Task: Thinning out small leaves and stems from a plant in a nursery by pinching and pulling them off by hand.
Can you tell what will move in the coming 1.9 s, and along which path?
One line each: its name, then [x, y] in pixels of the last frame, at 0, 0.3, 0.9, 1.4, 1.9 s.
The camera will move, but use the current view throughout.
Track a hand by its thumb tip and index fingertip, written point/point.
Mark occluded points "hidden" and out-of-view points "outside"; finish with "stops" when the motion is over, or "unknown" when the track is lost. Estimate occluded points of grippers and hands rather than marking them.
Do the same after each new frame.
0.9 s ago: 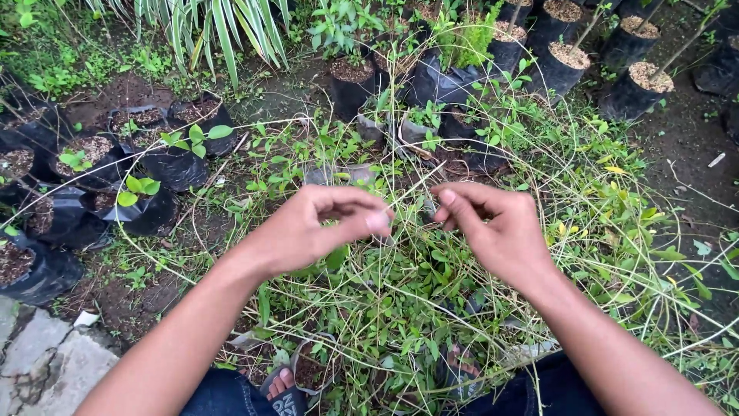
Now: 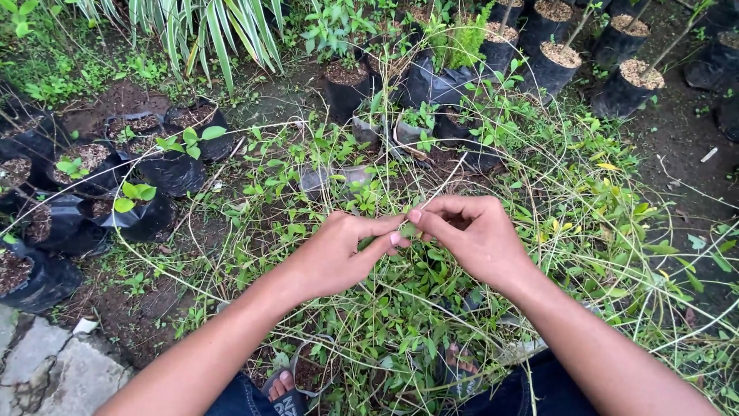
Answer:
left hand: [394, 237]/[414, 222] [382, 225]/[396, 218] [382, 225]/[394, 220] [389, 221]/[395, 211] [371, 219]/[377, 209]
right hand: [419, 220]/[413, 230] [425, 225]/[416, 232] [440, 234]/[433, 237] [431, 235]/[423, 236] [437, 216]/[427, 214]

